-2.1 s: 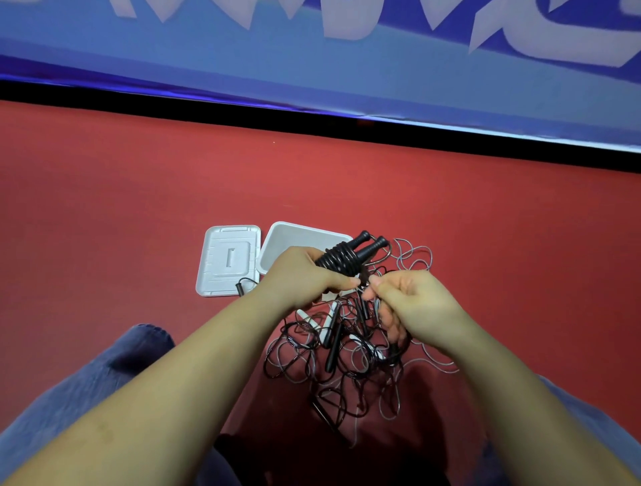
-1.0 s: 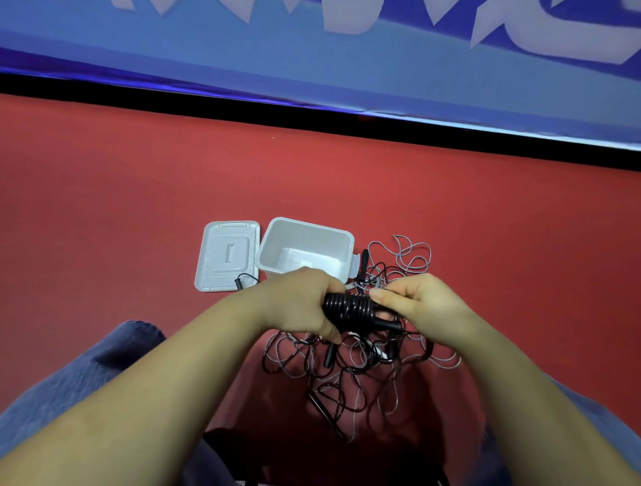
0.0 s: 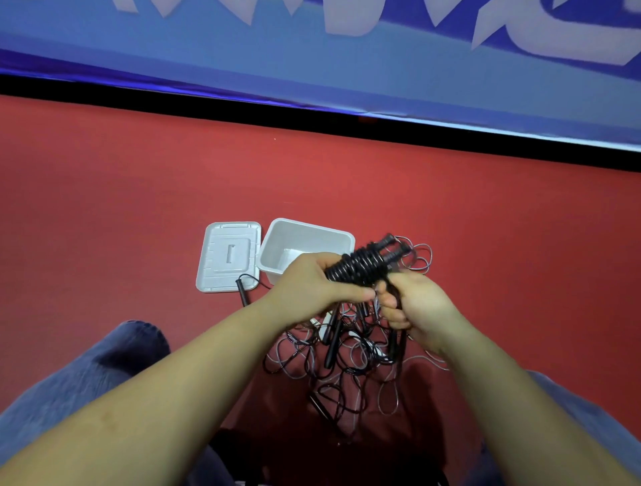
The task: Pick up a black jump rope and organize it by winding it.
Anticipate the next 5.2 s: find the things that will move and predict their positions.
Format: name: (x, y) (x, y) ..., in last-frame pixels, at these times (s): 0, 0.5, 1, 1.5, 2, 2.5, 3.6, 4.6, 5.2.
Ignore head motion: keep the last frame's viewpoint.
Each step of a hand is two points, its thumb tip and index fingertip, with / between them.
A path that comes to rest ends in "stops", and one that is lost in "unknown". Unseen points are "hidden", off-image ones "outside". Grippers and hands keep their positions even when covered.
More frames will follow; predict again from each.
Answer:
black jump rope: (359, 267) (332, 256) (358, 307) (377, 312) (370, 259) (358, 268) (340, 254) (371, 324) (354, 257)
left hand: (371, 297)/(359, 287) (344, 280)/(332, 273) (352, 339)/(340, 322) (368, 352)/(359, 333) (377, 286)/(370, 285) (373, 297)/(357, 281) (352, 283)/(339, 274) (350, 345)/(359, 324) (365, 288)/(351, 283)
right hand: (380, 273)/(379, 288) (370, 271)/(387, 297) (386, 276)/(404, 292) (389, 274)/(381, 282) (416, 249)/(381, 237) (381, 257)/(393, 284) (354, 292)/(348, 310) (377, 278)/(380, 288) (375, 271)/(374, 287)

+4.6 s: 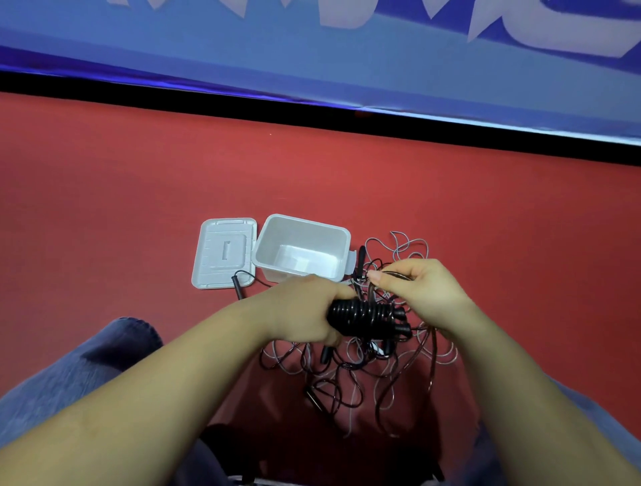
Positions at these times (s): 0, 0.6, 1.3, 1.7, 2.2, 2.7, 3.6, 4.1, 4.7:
black jump rope: (363, 319) (345, 252) (327, 278) (358, 322) (368, 269) (355, 255) (347, 278) (322, 260) (351, 304)
left hand: (341, 340)/(351, 319) (356, 283)/(341, 278) (327, 305)/(315, 291) (345, 352)/(340, 333) (368, 306)/(360, 300) (362, 276)/(350, 279) (367, 307)/(361, 245) (339, 256)/(332, 239) (381, 319)/(363, 310)
right hand: (368, 273)/(372, 282) (367, 266)/(366, 282) (368, 288)/(389, 301) (367, 281)/(371, 294) (386, 256)/(391, 267) (370, 252)/(364, 267) (349, 282)/(364, 292) (362, 278)/(361, 292) (347, 282)/(354, 286)

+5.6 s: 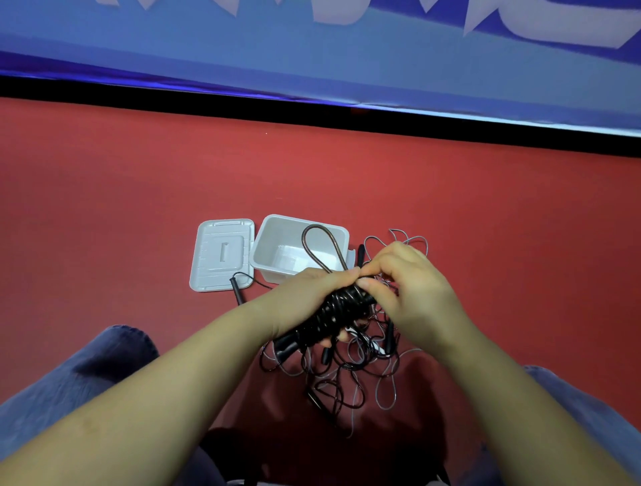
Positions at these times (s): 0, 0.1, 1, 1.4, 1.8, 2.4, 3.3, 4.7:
black jump rope: (332, 313) (328, 315) (327, 313) (319, 319) (319, 312) (319, 335) (316, 299) (317, 273)
left hand: (365, 269)/(369, 305) (362, 264)/(361, 310) (335, 285)/(322, 309) (333, 282)/(318, 305) (332, 270)/(302, 297) (343, 284)/(326, 315) (307, 254)/(300, 284) (299, 242)/(298, 274)
right hand: (360, 278)/(358, 277) (356, 284)/(355, 283) (343, 303)/(345, 299) (342, 290)/(342, 285) (328, 308)/(338, 300) (331, 325)/(364, 320) (312, 270)/(325, 265) (315, 278)/(334, 251)

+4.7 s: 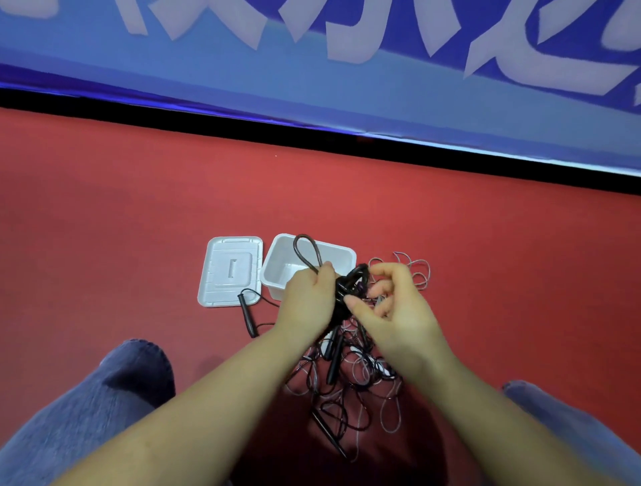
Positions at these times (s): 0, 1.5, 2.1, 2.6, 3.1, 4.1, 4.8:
black jump rope: (347, 291) (351, 281) (361, 295) (366, 303) (366, 304) (361, 296) (366, 301)
left hand: (328, 261)/(328, 292) (375, 295)/(359, 261) (377, 284)/(370, 259) (388, 289)/(381, 262) (384, 297)/(390, 262) (377, 290)/(380, 258) (381, 303)/(388, 269)
right hand: (347, 296)/(364, 271) (343, 301)/(348, 273) (398, 256)/(387, 265) (390, 259)/(386, 278) (389, 265)/(408, 281) (380, 273)/(384, 274) (383, 282)/(386, 290)

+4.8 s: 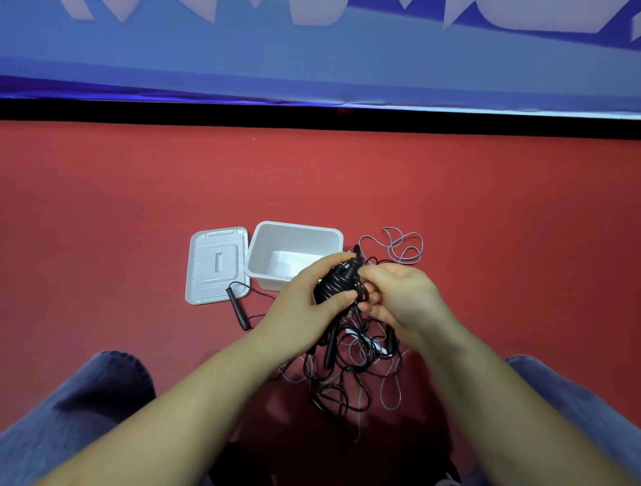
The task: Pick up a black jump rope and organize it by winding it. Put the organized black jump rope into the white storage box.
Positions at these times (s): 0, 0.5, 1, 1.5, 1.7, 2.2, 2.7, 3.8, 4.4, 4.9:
black jump rope: (335, 291) (330, 294) (329, 307) (325, 316) (322, 320) (334, 318) (335, 232) (287, 231) (283, 263) (280, 270)
left hand: (351, 291)/(357, 253) (350, 281)/(353, 245) (340, 277)/(363, 248) (375, 294)/(368, 294) (374, 290)/(366, 296) (338, 296)/(349, 259) (324, 188)/(347, 128) (279, 222)/(284, 217) (277, 258)/(284, 253) (276, 260)/(281, 261)
right hand: (354, 267)/(356, 276) (348, 258)/(362, 260) (355, 248)/(353, 275) (393, 230)/(389, 250) (385, 239)/(375, 252) (339, 314)/(343, 274) (343, 203)/(335, 163) (288, 217)/(288, 214) (284, 254)/(284, 253) (290, 266)/(283, 266)

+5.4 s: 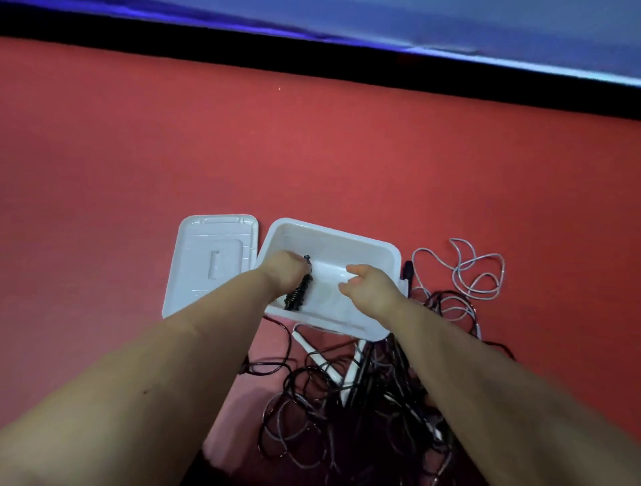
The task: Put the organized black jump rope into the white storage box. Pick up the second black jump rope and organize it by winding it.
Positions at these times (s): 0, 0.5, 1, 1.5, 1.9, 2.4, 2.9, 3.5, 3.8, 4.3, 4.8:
black jump rope: hidden hidden hidden (326, 366) (367, 395) outside (476, 396) outside (508, 454) (503, 404) (440, 411)
left hand: (304, 266)/(307, 274) (319, 436)/(316, 395) (323, 371)/(316, 351) (320, 369)/(321, 359) (347, 397)/(338, 399) outside (336, 355)/(368, 377) outside outside outside (472, 433)/(470, 451)
right hand: (339, 284)/(347, 266) (390, 479)/(391, 399) (354, 383)/(348, 346) (340, 365)/(336, 358) (397, 413)/(389, 400) outside (567, 472)/outside (625, 385)/(625, 378) (538, 425)/(535, 378) (490, 436)/(497, 464) (582, 398)/(570, 425)

